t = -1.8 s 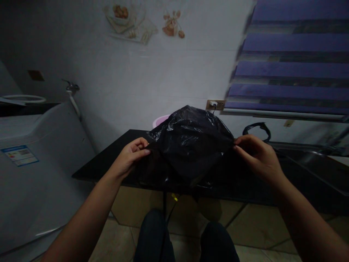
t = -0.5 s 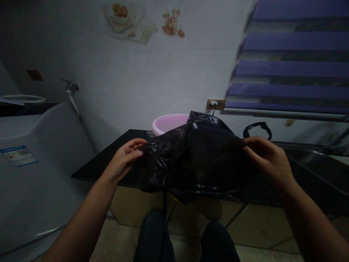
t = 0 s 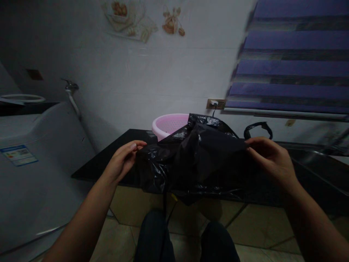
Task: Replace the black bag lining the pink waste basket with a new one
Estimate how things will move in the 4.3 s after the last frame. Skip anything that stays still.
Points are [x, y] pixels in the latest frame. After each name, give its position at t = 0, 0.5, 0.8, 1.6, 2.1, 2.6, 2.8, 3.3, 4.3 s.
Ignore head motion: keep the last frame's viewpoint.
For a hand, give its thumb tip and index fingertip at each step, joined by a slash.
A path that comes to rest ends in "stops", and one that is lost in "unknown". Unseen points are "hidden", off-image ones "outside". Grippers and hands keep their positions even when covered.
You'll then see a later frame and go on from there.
black plastic trash bag: [191, 156] [190, 161] [190, 163] [190, 168] [190, 172] [189, 173] stops
left hand: [139, 144]/[144, 144] [149, 151]/[151, 151] [150, 153]/[151, 153] [149, 154]/[147, 156] [149, 155]/[146, 155] [150, 158]/[148, 152] [151, 158]/[149, 152] [150, 158]/[150, 153] [149, 159]/[145, 154]
right hand: [244, 148]/[244, 145] [243, 148]/[244, 145] [244, 148]/[245, 144] [244, 149]/[244, 144] [240, 148]/[242, 144] [238, 147]/[236, 145] [238, 147]/[237, 146] stops

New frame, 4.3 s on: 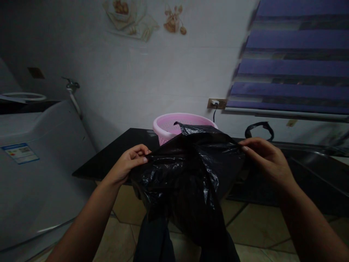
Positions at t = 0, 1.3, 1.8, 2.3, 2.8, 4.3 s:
black plastic trash bag: [190, 176] [188, 171] [187, 168] [190, 169] [192, 171] [207, 178]
left hand: [150, 159]/[146, 155] [146, 159]/[143, 152] [144, 160]/[140, 153] [142, 160]/[142, 152] [132, 156]/[140, 150] [150, 164]/[145, 150]
right hand: [239, 147]/[240, 146] [239, 153]/[240, 142] [243, 152]/[246, 138] [253, 151]/[256, 142] [257, 150]/[255, 145] [255, 153]/[258, 144]

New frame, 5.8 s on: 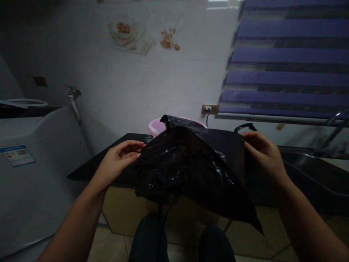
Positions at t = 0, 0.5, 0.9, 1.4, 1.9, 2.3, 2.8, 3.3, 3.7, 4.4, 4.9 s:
black plastic trash bag: [194, 166] [191, 165] [189, 166] [187, 164] [186, 165] [185, 167] [185, 168] [185, 171] [186, 173] stops
left hand: [143, 153]/[143, 145] [141, 148]/[140, 145] [140, 149]/[139, 145] [136, 148]/[134, 150] [133, 150]/[138, 151] [132, 150]/[138, 150] [136, 151]/[139, 149] [137, 152]/[139, 150] [139, 151]/[140, 151] [139, 151]/[138, 150] [139, 152]/[140, 151]
right hand: [237, 141]/[241, 138] [238, 143]/[240, 140] [236, 145]/[241, 141] [236, 147]/[240, 144] [233, 151]/[230, 151] [238, 149]/[230, 150] [230, 149]/[231, 148] [230, 148]/[229, 147] [230, 148]/[231, 149] [232, 147]/[234, 146] [231, 145]/[234, 149]

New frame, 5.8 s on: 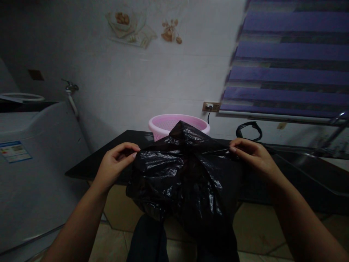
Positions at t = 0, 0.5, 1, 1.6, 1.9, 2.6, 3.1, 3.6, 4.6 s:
black plastic trash bag: [187, 179] [187, 183] [187, 182] [186, 182] [186, 183] [185, 182] [190, 181] [187, 183] [179, 177]
left hand: [138, 153]/[137, 152] [139, 151]/[135, 150] [141, 151]/[135, 150] [141, 151]/[140, 150] [141, 152]/[142, 152] [144, 151]/[143, 150] [148, 153]/[145, 151] [153, 155]/[150, 150] [149, 143]/[149, 144]
right hand: [228, 149]/[231, 150] [232, 146]/[237, 148] [230, 147]/[228, 149] [223, 147]/[220, 147] [217, 145]/[221, 149] [210, 140]/[215, 145] [214, 130]/[219, 138] [209, 125]/[215, 134] [201, 122]/[205, 131]

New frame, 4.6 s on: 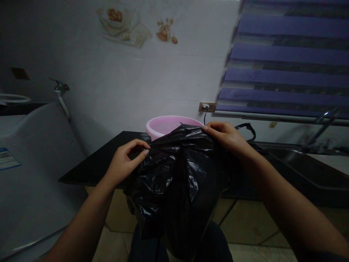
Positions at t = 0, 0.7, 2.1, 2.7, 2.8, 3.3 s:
black plastic trash bag: [180, 182] [177, 173] [187, 166] [199, 161] [200, 159] [204, 159]
left hand: [148, 149]/[148, 149] [150, 143]/[148, 143] [148, 132]/[141, 130] [148, 119]/[141, 119] [148, 117]/[139, 117] [143, 127]/[133, 114]
right hand: [200, 127]/[204, 136] [215, 154]/[221, 149] [228, 133]/[228, 125] [243, 124]/[240, 112] [246, 123]/[244, 111] [265, 113]/[261, 108]

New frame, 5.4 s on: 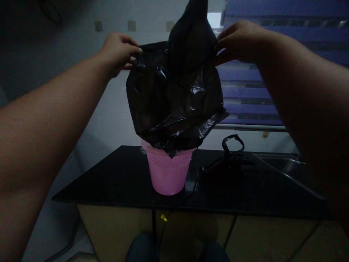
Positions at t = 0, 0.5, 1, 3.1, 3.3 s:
black plastic trash bag: [176, 91] [172, 83] [170, 87] [168, 125] [168, 125]
left hand: [140, 53]/[140, 47] [149, 60]/[141, 52] [148, 84]/[146, 78] unknown

